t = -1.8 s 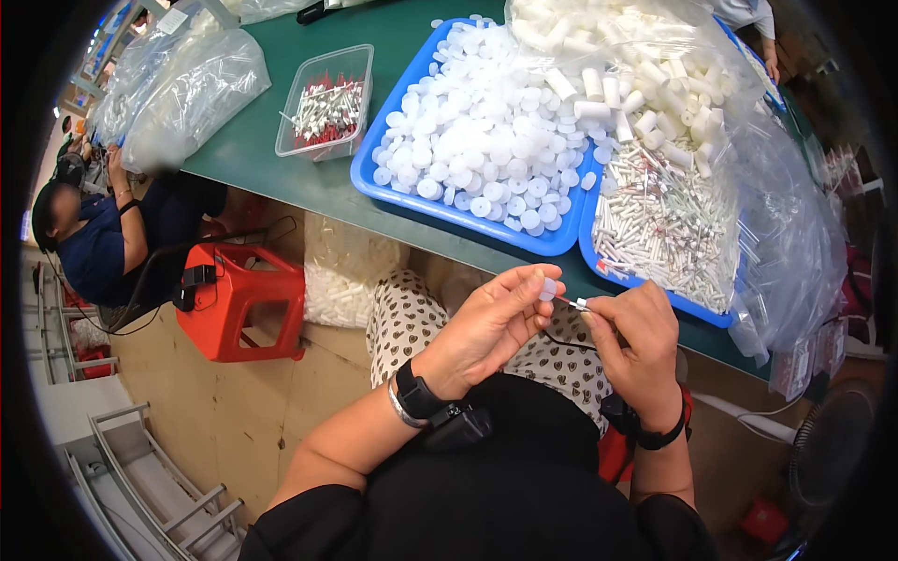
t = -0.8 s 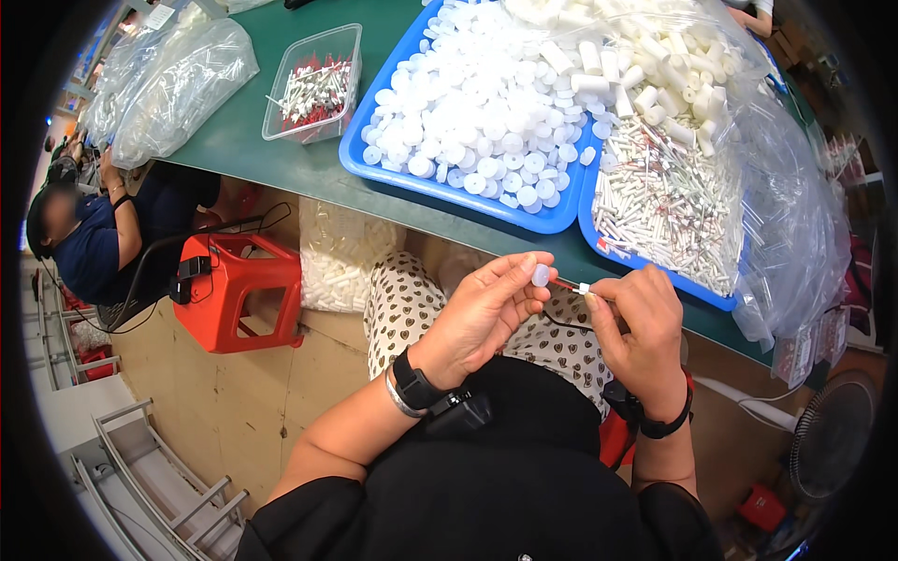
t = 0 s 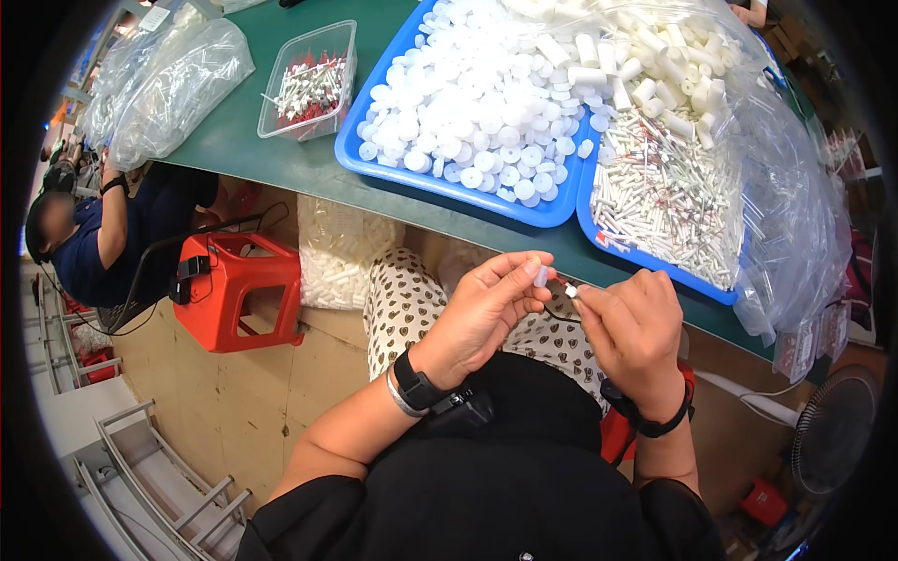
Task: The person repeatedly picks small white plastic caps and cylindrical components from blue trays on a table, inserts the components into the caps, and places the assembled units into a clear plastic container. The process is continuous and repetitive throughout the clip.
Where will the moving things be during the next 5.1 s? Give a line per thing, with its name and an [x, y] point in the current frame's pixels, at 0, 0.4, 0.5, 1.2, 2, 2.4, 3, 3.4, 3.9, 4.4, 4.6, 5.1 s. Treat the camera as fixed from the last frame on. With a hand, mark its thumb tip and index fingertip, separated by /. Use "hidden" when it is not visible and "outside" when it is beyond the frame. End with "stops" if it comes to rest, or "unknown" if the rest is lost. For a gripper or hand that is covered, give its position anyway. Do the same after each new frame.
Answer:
translucent white round cap: [540, 276] [542, 276] [546, 281] [561, 283] [547, 272] [529, 249] [553, 266] [542, 261] [541, 275] [555, 271] stops
thin white wired component: [571, 292] [560, 300] [562, 296] [567, 287] [568, 292] [557, 270] [567, 275] [562, 279] [554, 298] [574, 300] [569, 301] [571, 293]
white foam cylinder: hidden hidden hidden hidden hidden hidden hidden hidden [675, 129] [590, 266] [577, 269] [567, 284]
left hand: [529, 262]/[546, 258] [528, 261]/[546, 256] [533, 266]/[550, 260] [548, 274]/[576, 277] [532, 263]/[552, 257] [515, 245]/[534, 231] [546, 267]/[557, 244] [531, 255]/[550, 245] [530, 264]/[554, 259] [541, 269]/[570, 253] [539, 273]/[567, 263] [540, 271]/[562, 262]
right hand: [590, 306]/[590, 292] [582, 312]/[579, 301] [583, 307]/[582, 297] [571, 294]/[577, 293] [616, 206]/[620, 203] [612, 264]/[616, 251] [580, 284]/[582, 276] [602, 255]/[612, 233] [684, 138]/[682, 123] [604, 273]/[594, 250] [591, 291]/[587, 270] [575, 309]/[580, 290]

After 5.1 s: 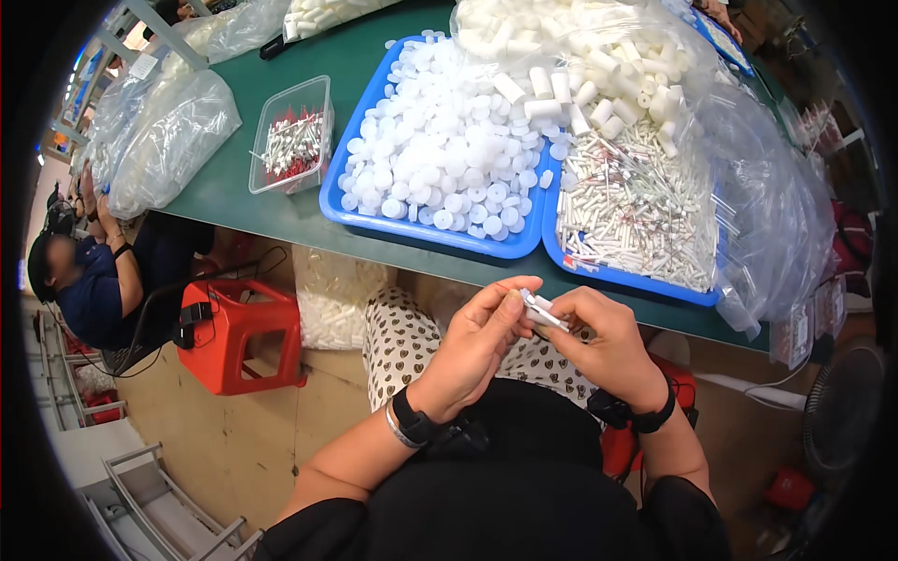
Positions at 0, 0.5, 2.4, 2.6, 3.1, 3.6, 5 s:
translucent white round cap: [525, 296] [529, 314] [511, 312] [508, 311] [500, 308] [514, 325] hidden
white foam cylinder: [542, 307] [540, 320] [536, 328] [525, 309] [532, 306] [522, 324] [513, 324]
clear plastic tube: hidden hidden [564, 308] [578, 292] [556, 309] hidden hidden
left hand: [513, 298]/[536, 288] [538, 326]/[545, 287] [534, 306]/[545, 308] [509, 283]/[531, 292] [522, 299]/[530, 293] [538, 318]/[555, 287] [495, 297]/[529, 290]
right hand: [552, 329]/[554, 311] [555, 333]/[560, 319] [560, 321]/[568, 295] [580, 310]/[583, 282] [549, 328]/[552, 304] [527, 346]/[530, 321] [509, 333]/[515, 311]

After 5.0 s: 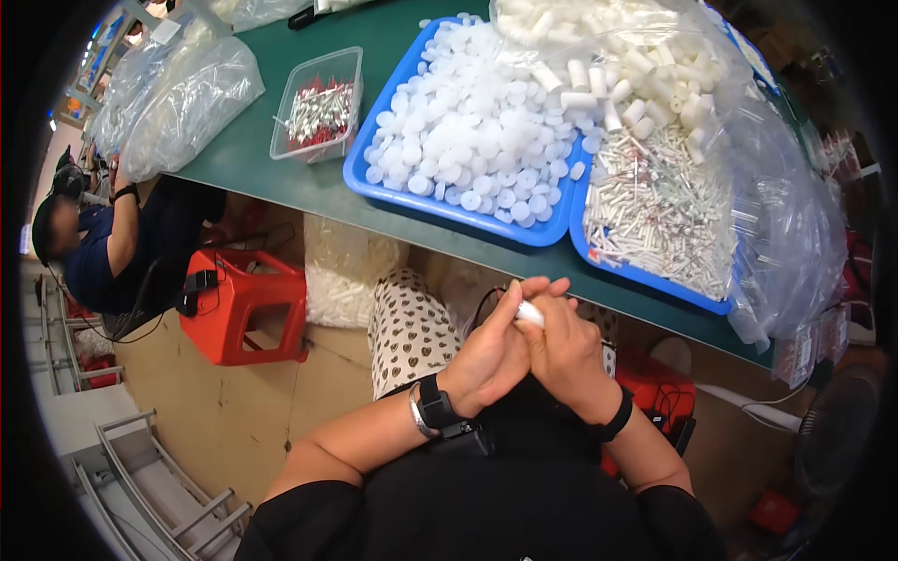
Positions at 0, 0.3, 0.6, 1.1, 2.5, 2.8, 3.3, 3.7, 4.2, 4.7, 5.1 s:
white foam cylinder: [530, 313] [531, 311] [529, 312] [519, 327] hidden hidden hidden hidden hidden hidden hidden
translucent white round cap: hidden hidden hidden hidden hidden hidden [564, 231] [530, 290] [526, 291] [532, 297] [537, 302]
thin white wired component: hidden hidden hidden hidden hidden hidden [630, 251] [564, 309] [563, 309] [564, 311] [560, 316]
left hand: [515, 284]/[550, 280] [505, 286]/[551, 278] [503, 285]/[548, 285] [509, 301]/[543, 307] [547, 221]/[553, 195] [574, 190]/[583, 165] [565, 230]/[574, 215] [515, 276]/[543, 272] [513, 276]/[539, 275] [523, 287]/[538, 278] [525, 289]/[542, 283]
right hand: [525, 322]/[534, 300] [526, 322]/[531, 303] [537, 313]/[521, 321] [515, 334]/[518, 324] [650, 220]/[659, 206] [631, 189]/[642, 192] [631, 265]/[632, 257] [576, 318]/[580, 311] [572, 318]/[579, 312] [573, 323]/[582, 316] [569, 327]/[580, 325]

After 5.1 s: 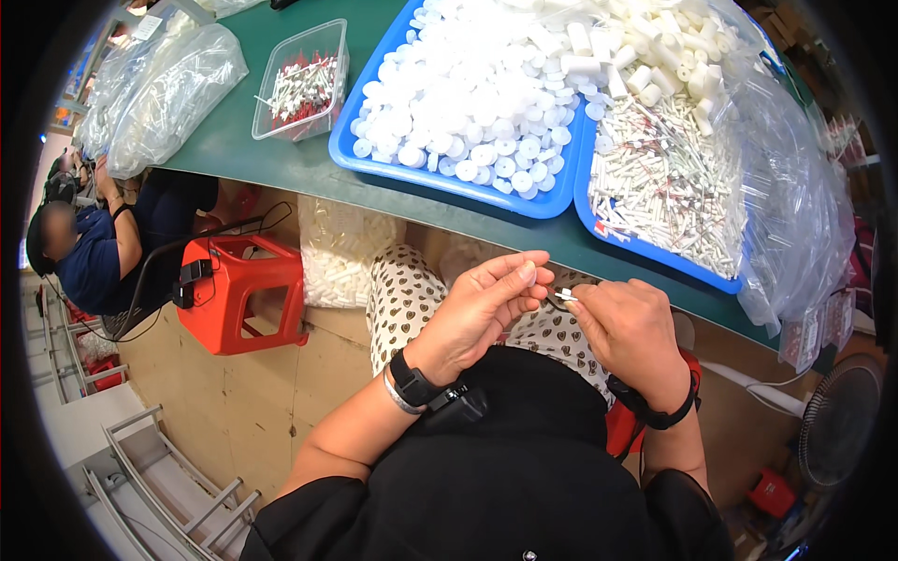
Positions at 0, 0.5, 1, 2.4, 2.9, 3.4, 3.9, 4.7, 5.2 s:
translucent white round cap: [540, 279] [546, 285] [551, 280] [518, 248] [525, 250] [528, 249] [529, 258] [553, 287] [550, 291]
thin white wired component: [564, 295] [559, 287] [557, 284] [554, 263] [550, 263] [556, 265] [549, 281] [569, 313] [571, 313]
white foam cylinder: hidden hidden hidden hidden hidden hidden [672, 95] [569, 293] [568, 314]
left hand: [527, 266]/[545, 259] [535, 271]/[556, 272] [537, 272]/[558, 275] [502, 242]/[525, 230] [516, 250]/[535, 234] [519, 249]/[541, 238] [515, 249]/[545, 246] [545, 277]/[565, 276] [558, 298]/[565, 269]
right hand: [574, 305]/[586, 304] [566, 299]/[573, 299] [560, 294]/[565, 291] [589, 280]/[594, 273] [575, 278]/[579, 270] [632, 202]/[622, 191] [675, 112]/[678, 101] [576, 296]/[567, 291] [603, 301]/[599, 283]

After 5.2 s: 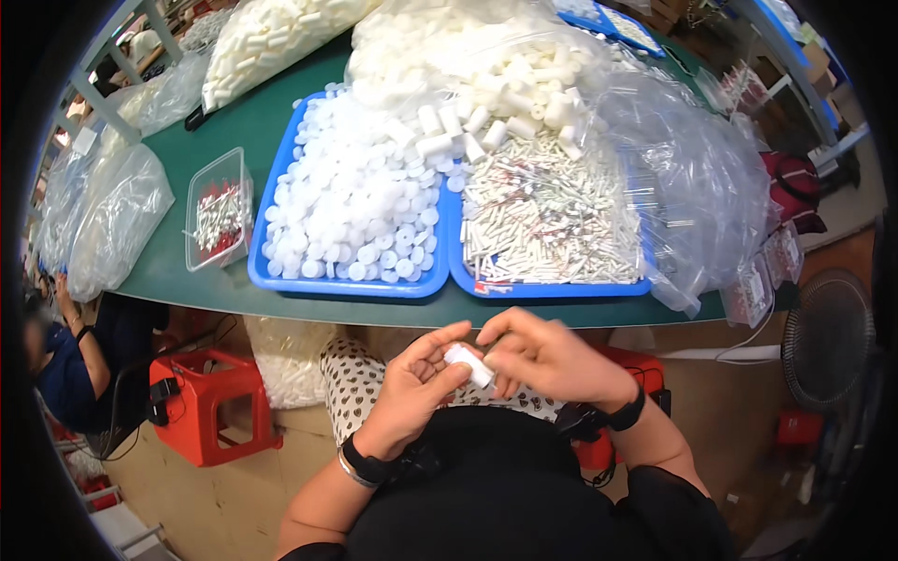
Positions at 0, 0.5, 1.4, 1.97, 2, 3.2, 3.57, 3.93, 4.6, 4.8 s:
translucent white round cap: [455, 353] [431, 354] [424, 357] [452, 359] [452, 360] [436, 354] [439, 347] hidden hidden hidden
white foam cylinder: [474, 369] [458, 363] [454, 352] [472, 359] [471, 359] [449, 359] [446, 354] [448, 375] hidden hidden
left hand: [461, 357]/[465, 331] [443, 344]/[463, 349] [448, 351]/[451, 335] [444, 338]/[481, 314] [443, 338]/[480, 314] [416, 338]/[461, 327] [415, 342]/[461, 331] [431, 346]/[467, 341] [419, 352]/[436, 346] [404, 307]/[405, 293]
right hand: [501, 350]/[495, 335] [649, 215]/[653, 200] [479, 362]/[474, 339] [467, 368]/[466, 348] [468, 368]/[467, 347] [446, 368]/[446, 351] [448, 354]/[442, 363] [446, 368]/[442, 381] [472, 359]/[479, 347] [526, 287]/[532, 284]

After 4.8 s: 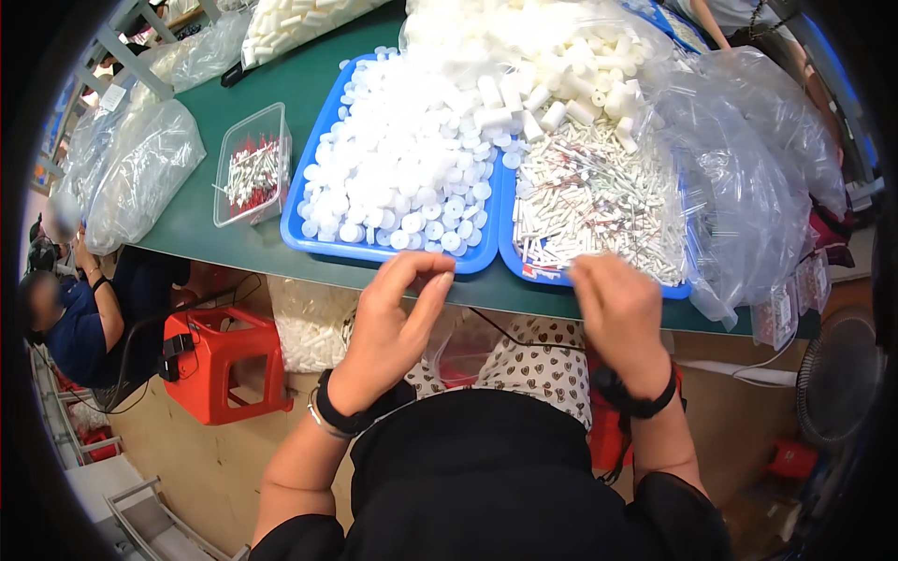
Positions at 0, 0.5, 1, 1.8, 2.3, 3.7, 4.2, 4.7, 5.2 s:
translucent white round cap: hidden hidden hidden [507, 325] [493, 324] [505, 329] [499, 326] [487, 315] [479, 305]
thin white wired component: hidden hidden [597, 228] [572, 302] [562, 313] [520, 335] [507, 330] [513, 325] [508, 312]
left hand: [448, 281]/[451, 266] [472, 238]/[474, 224] [461, 234]/[469, 222] [484, 310]/[511, 306] [477, 316]/[502, 309] [492, 331]/[513, 323] [484, 324]/[504, 320] [473, 311]/[489, 305] [466, 302]/[483, 291]
right hand: [574, 276]/[580, 274] [595, 234]/[600, 223] [586, 232]/[588, 225] [554, 312]/[552, 304] [543, 320]/[547, 311] [517, 345]/[517, 340] [513, 336]/[512, 329] [552, 243]/[556, 234] [543, 242]/[546, 232]

